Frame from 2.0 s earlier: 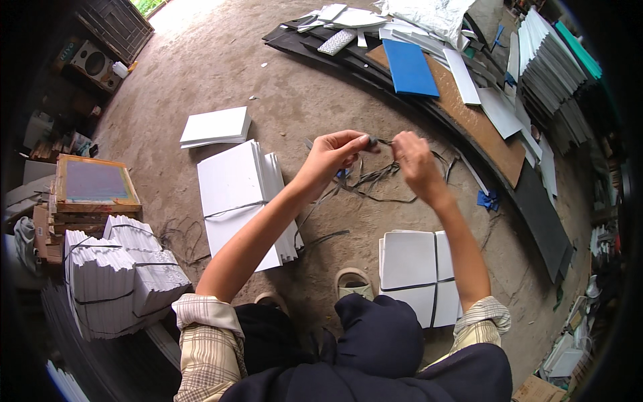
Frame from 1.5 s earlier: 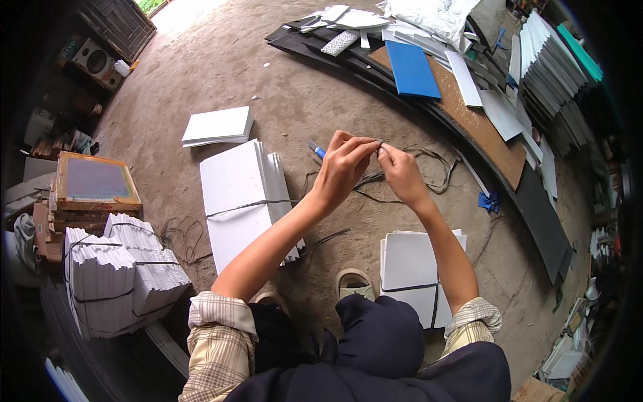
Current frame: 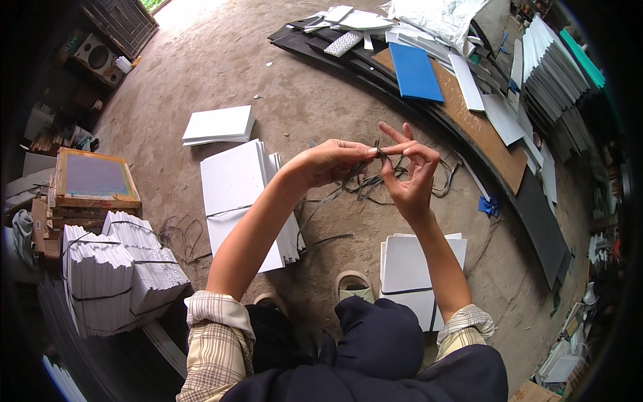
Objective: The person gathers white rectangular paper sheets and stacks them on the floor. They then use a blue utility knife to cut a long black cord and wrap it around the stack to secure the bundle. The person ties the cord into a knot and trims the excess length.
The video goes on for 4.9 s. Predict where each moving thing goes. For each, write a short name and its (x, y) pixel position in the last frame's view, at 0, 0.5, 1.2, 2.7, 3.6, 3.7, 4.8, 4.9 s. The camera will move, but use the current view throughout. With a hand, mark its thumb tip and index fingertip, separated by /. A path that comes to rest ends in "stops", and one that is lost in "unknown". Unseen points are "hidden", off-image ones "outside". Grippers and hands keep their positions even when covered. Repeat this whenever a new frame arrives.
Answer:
long black cord: (379, 153) (379, 155) (377, 153) (356, 182) (267, 240) (263, 240) (291, 238) (297, 238)
left hand: (369, 150)/(373, 157) (370, 157)/(370, 161) (371, 155)/(376, 148) (332, 199)/(335, 175) (245, 234)/(242, 227) (244, 236)/(241, 230) (269, 248)/(258, 197) (270, 246)/(261, 195)
right hand: (385, 159)/(406, 153) (381, 161)/(403, 154) (383, 151)/(404, 140) (376, 181)/(381, 186) (295, 233)/(293, 235) (296, 232)/(293, 232) (312, 211)/(313, 209) (311, 197)/(313, 197)

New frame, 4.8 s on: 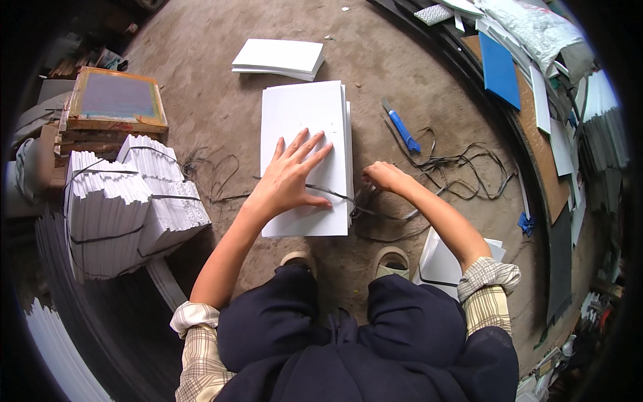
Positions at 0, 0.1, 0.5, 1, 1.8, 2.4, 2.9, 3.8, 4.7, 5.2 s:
large stack of white sheets: (305, 159) (305, 159) (305, 159) (305, 159) (305, 159) (305, 159) (305, 159) (309, 157) (309, 135) (301, 141)
long black cord: (347, 199) (355, 202) (424, 135) (337, 151) (276, 139) (275, 150) (293, 134) (301, 147) (311, 118) (294, 121)
left hand: (329, 208)/(332, 147) (331, 206)/(336, 145) (331, 200)/(332, 148) (241, 119)/(243, 121) (272, 162)/(280, 147) (272, 134)/(281, 139) (227, 138)/(232, 132) (322, 223)/(325, 217) (248, 171)/(256, 168) (258, 174)/(227, 166)
right hand: (369, 174)/(370, 172) (374, 159)/(375, 160) (525, 59)/(516, 64) (461, 23)/(422, 18) (291, 118)/(287, 117) (280, 138)/(288, 110) (336, 98)/(334, 83) (347, 84)/(341, 90) (379, 146)/(382, 138) (360, 108)/(382, 88)

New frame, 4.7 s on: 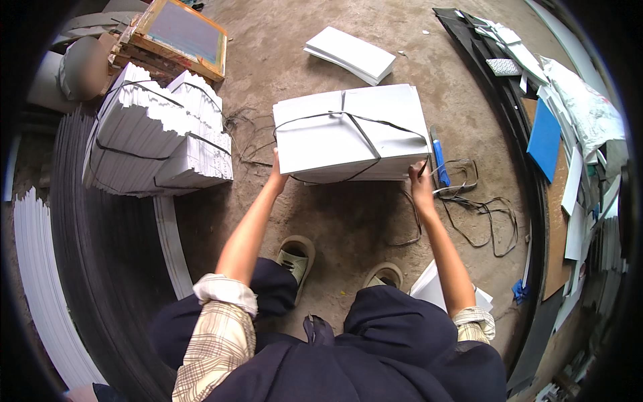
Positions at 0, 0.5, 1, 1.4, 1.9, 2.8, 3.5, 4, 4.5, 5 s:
large stack of white sheets: (351, 134) (343, 135) (342, 136) (341, 134) (341, 134) (365, 141) (361, 140) (351, 127) (347, 125) (347, 132)
long black cord: (360, 118) (347, 113) (347, 113) (345, 122) (338, 125) (354, 128) (354, 128) (408, 212) (372, 220) (410, 216)
left hand: (282, 146)/(290, 146) (295, 150)/(267, 133) (301, 132)/(272, 102) (318, 112)/(309, 111) (305, 114)/(296, 118) (291, 152)/(294, 154) (292, 159)/(294, 160) (270, 139)/(275, 144) (285, 155)/(285, 159) (285, 106)/(285, 118)
right hand: (411, 166)/(416, 160) (408, 125)/(432, 114) (409, 136)/(426, 114) (379, 126)/(383, 132) (380, 138)/(381, 138) (436, 163)/(433, 159) (417, 169)/(411, 168) (430, 149)/(429, 150) (398, 172)/(403, 173) (416, 123)/(419, 136)

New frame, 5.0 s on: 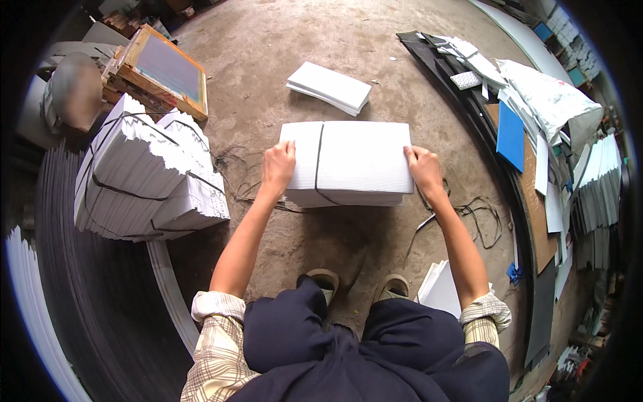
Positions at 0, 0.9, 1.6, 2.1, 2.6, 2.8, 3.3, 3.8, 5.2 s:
long black cord: (420, 223) (371, 155) (374, 154) (373, 156) (377, 154) (378, 155) (392, 149) (416, 134) (418, 139)
left hand: (291, 140)/(290, 151) (332, 177)/(323, 174) (327, 190)/(325, 173) (332, 182)/(321, 174) (341, 179)/(342, 174) (337, 174)/(339, 166) (324, 168)/(320, 154) (339, 136)/(330, 135) (351, 118)/(340, 120)
right hand: (407, 146)/(410, 157) (344, 164)/(342, 171) (347, 183)/(349, 170) (346, 187)/(349, 170) (351, 184)/(355, 173) (346, 184)/(357, 170) (361, 172)/(373, 161) (390, 144)/(406, 136) (382, 152)/(394, 144)

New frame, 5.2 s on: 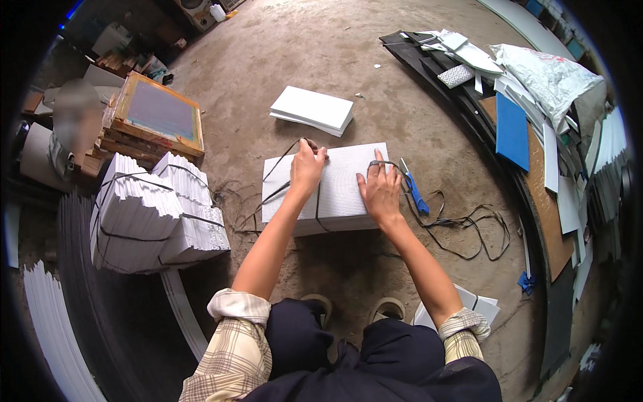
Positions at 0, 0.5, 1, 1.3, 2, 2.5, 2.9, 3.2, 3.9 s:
long black cord: (387, 163) (378, 172) (327, 163) (337, 170) (316, 178) (314, 178) (346, 160) (373, 173) (311, 170)
left hand: (322, 147)/(313, 149) (304, 156)/(303, 174) (315, 171)/(308, 176) (324, 190)/(312, 189) (307, 176)/(298, 177) (308, 158)/(310, 165) (304, 156)/(310, 162) (326, 161)/(328, 161) (306, 166)/(306, 166)
right hand: (360, 177)/(374, 166) (332, 161)/(340, 173) (325, 169)/(331, 172) (337, 173)/(330, 173) (322, 170)/(335, 159) (321, 167)/(325, 160) (414, 111)/(401, 111) (473, 160)/(474, 173) (325, 177)/(335, 172)

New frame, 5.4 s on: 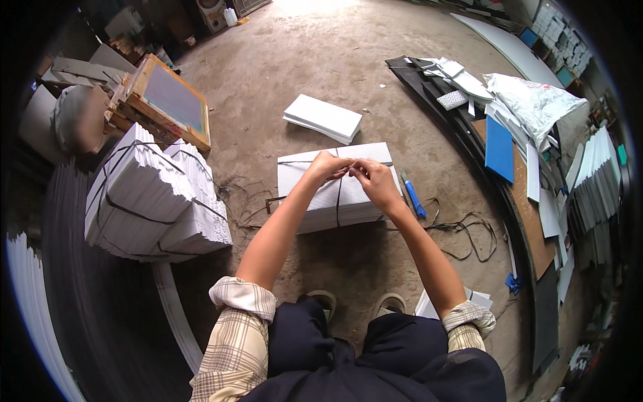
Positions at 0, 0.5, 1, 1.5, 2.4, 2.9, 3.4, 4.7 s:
long black cord: (350, 168) (345, 171) (355, 164) (338, 168) (344, 168) (341, 151) (342, 158) (339, 171)
left hand: (355, 159)/(347, 168) (322, 105)/(332, 114) (351, 163)/(351, 163) (333, 164)/(332, 174) (325, 151)/(322, 152) (341, 151)/(336, 149) (259, 159)/(248, 175) (330, 178)/(322, 169)
right hand: (353, 168)/(354, 165) (383, 171)/(388, 170) (358, 143)/(358, 139) (340, 162)/(332, 145) (438, 129)/(433, 134) (351, 156)/(349, 146) (411, 150)/(410, 158) (355, 171)/(362, 172)

